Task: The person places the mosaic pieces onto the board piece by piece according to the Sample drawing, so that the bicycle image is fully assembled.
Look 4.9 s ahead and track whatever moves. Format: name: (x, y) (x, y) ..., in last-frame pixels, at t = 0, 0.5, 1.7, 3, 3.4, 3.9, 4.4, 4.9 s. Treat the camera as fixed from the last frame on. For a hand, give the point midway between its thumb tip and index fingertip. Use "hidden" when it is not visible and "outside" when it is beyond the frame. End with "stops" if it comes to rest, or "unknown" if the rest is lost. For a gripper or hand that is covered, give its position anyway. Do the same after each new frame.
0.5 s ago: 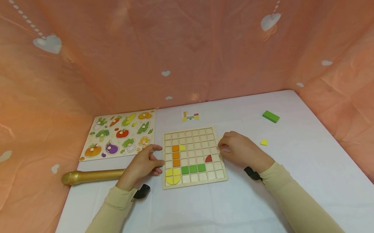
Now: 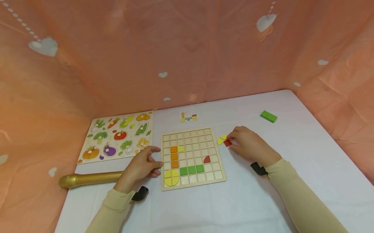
red square tile: (227, 143) (227, 143) (218, 154) (214, 157) stops
right hand: (228, 144) (227, 145) (218, 156) (214, 160) (214, 159) (230, 144) (250, 149) (266, 150)

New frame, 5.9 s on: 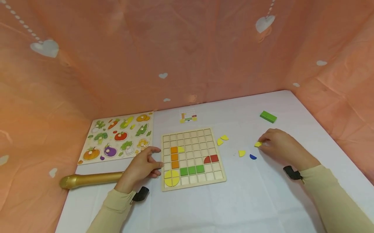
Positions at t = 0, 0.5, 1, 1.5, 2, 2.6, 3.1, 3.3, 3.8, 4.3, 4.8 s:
yellow quarter-circle tile: (258, 144) (222, 158) (208, 167) stops
yellow quarter-circle tile: (242, 153) (242, 153) (242, 153) (242, 153) (242, 153) (242, 153) (242, 153) (242, 153) (236, 153) (227, 157) (216, 164)
right hand: (257, 146) (223, 159) (206, 167) (207, 167) (207, 168) (214, 166) (243, 157) (246, 157) (235, 156) (225, 160) (213, 168)

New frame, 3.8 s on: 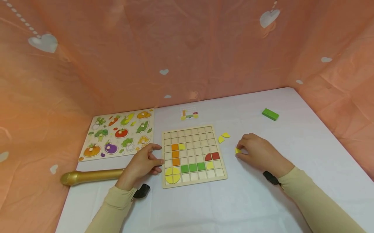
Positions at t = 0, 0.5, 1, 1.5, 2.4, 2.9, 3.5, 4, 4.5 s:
yellow quarter-circle tile: (238, 151) (228, 155) (217, 162) stops
yellow quarter-circle tile: (226, 135) (226, 135) (226, 135) (226, 135) (226, 135) (224, 136) (228, 137) (231, 141) (232, 146)
right hand: (236, 154) (227, 158) (214, 166) (215, 167) (219, 162) (226, 140) (227, 139) (230, 143) (231, 147)

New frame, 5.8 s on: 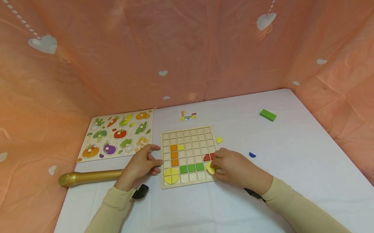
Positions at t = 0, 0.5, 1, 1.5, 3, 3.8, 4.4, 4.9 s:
yellow quarter-circle tile: (220, 140) (220, 140) (220, 140) (220, 140) (226, 145) (228, 153) (227, 149) (227, 149)
right hand: (213, 172) (211, 174) (211, 174) (213, 168) (226, 147) (229, 156) (227, 151) (225, 151)

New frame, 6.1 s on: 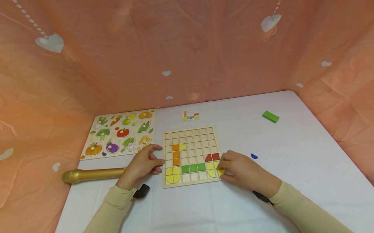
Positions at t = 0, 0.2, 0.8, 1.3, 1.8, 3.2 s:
blue semicircle tile: (254, 156) (254, 156) (254, 156) (254, 156) (254, 156) (219, 157)
right hand: (218, 174) (217, 174) (219, 173) (227, 170) (252, 159) (219, 159)

